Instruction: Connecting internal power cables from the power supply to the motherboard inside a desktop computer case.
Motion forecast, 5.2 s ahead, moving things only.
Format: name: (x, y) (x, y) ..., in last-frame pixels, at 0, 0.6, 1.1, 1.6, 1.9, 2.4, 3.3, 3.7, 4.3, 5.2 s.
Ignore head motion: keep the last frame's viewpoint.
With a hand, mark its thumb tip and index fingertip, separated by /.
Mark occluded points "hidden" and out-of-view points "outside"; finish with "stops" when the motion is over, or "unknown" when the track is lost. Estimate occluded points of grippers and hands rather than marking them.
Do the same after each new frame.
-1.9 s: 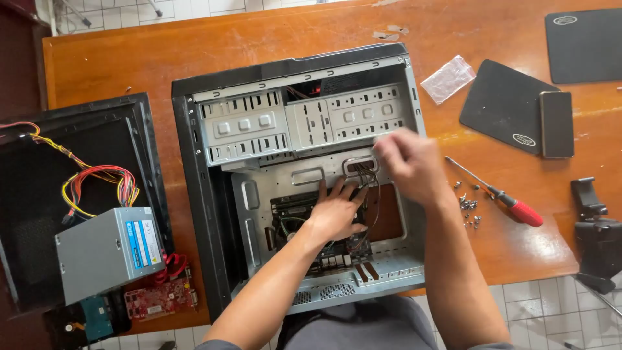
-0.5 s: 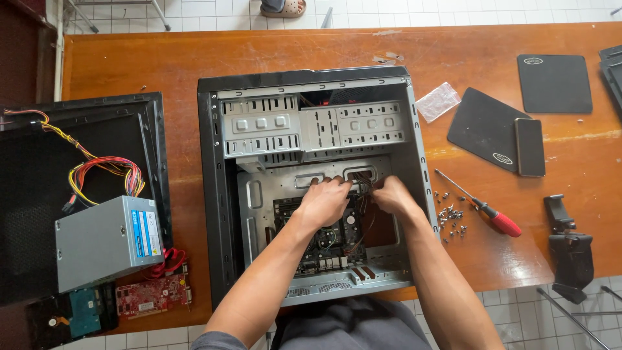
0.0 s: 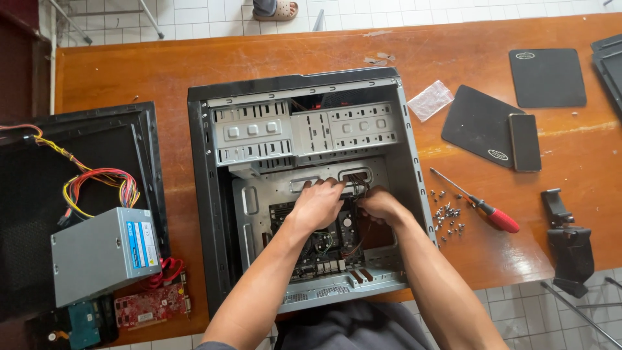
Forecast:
left hand: (339, 204)/(342, 184) (339, 202)/(340, 184) (340, 204)/(341, 187) (340, 203)/(340, 186) (340, 203)/(341, 185) (340, 203)/(341, 185) (355, 209)/(358, 193) (359, 215)/(358, 195) (349, 207)/(346, 193) (333, 193)/(338, 194)
right hand: (360, 205)/(364, 213) (361, 203)/(366, 209) (375, 208)/(377, 209) (359, 181)/(363, 183) (352, 190)/(365, 192) (349, 182)/(360, 192) (348, 175)/(351, 180) (349, 172)/(355, 166) (356, 169)/(360, 171) (369, 174)/(368, 184)

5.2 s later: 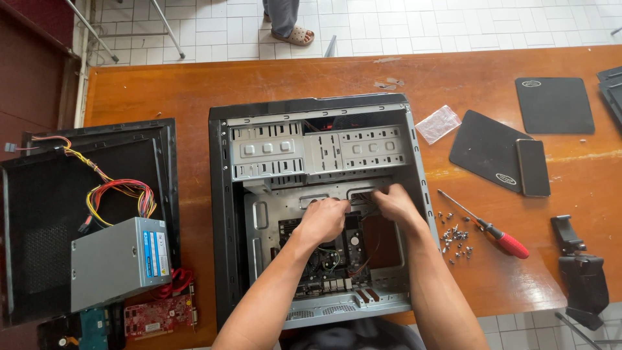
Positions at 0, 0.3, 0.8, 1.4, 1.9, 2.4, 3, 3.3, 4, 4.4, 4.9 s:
left hand: (341, 211)/(346, 212) (343, 216)/(343, 213) (353, 220)/(352, 208) (350, 212)/(351, 207) (344, 209)/(347, 208) (349, 209)/(346, 204) (341, 203)/(343, 206) (340, 203)/(341, 207) (334, 208)/(337, 210) stops
right hand: (376, 193)/(375, 204) (368, 196)/(368, 204) (359, 205)/(357, 211) (361, 201)/(361, 211) (361, 212)/(350, 198) (357, 206)/(353, 203) (352, 209)/(348, 204) stops

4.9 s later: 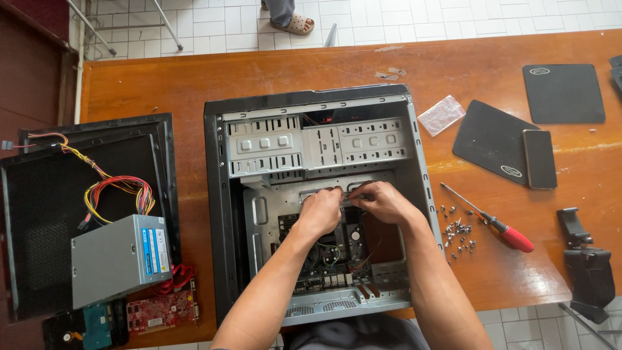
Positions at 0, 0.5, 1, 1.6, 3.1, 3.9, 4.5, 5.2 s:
left hand: (332, 203)/(337, 204) (344, 203)/(340, 205) (343, 205)/(341, 206) (344, 207)/(343, 208) (344, 212)/(340, 212) (344, 209)/(340, 210) stops

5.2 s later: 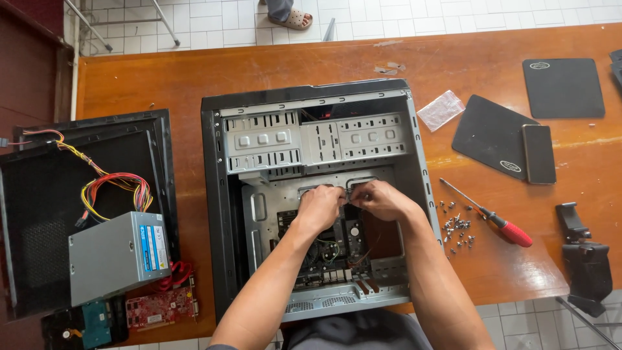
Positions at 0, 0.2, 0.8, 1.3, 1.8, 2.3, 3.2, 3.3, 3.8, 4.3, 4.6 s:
bundle of thin dark connector wires: (348, 196) (348, 197) (351, 197) (358, 193) (363, 192) stops
right hand: (353, 201)/(347, 201) (352, 203)/(349, 202) (353, 198)/(351, 201) (368, 201)/(365, 201) (371, 217)/(369, 219) (374, 213)/(370, 215) (372, 214)/(369, 216) (372, 214)/(369, 216) (368, 218)/(366, 218) stops

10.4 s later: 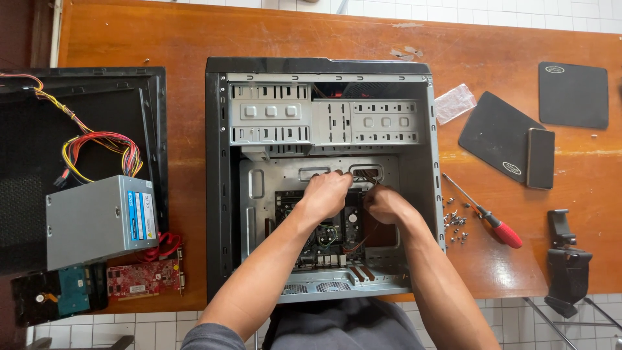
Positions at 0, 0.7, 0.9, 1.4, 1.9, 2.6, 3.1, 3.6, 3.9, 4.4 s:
left hand: (337, 189)/(344, 186) (337, 190)/(343, 187) (337, 189)/(343, 187) (337, 188)/(344, 188) (336, 188)/(346, 175) (335, 189)/(346, 176) (336, 189)/(345, 179) (330, 186)/(340, 175) (328, 176)/(336, 170) (329, 181)/(334, 175)
right hand: (364, 207)/(362, 208) (365, 207)/(362, 206) (365, 206)/(362, 206) (364, 205)/(362, 206) (365, 206)/(362, 205) (365, 206)/(362, 205) (367, 206)/(364, 206) (377, 205)/(374, 205) (365, 200)/(359, 200) (374, 173)/(372, 169)

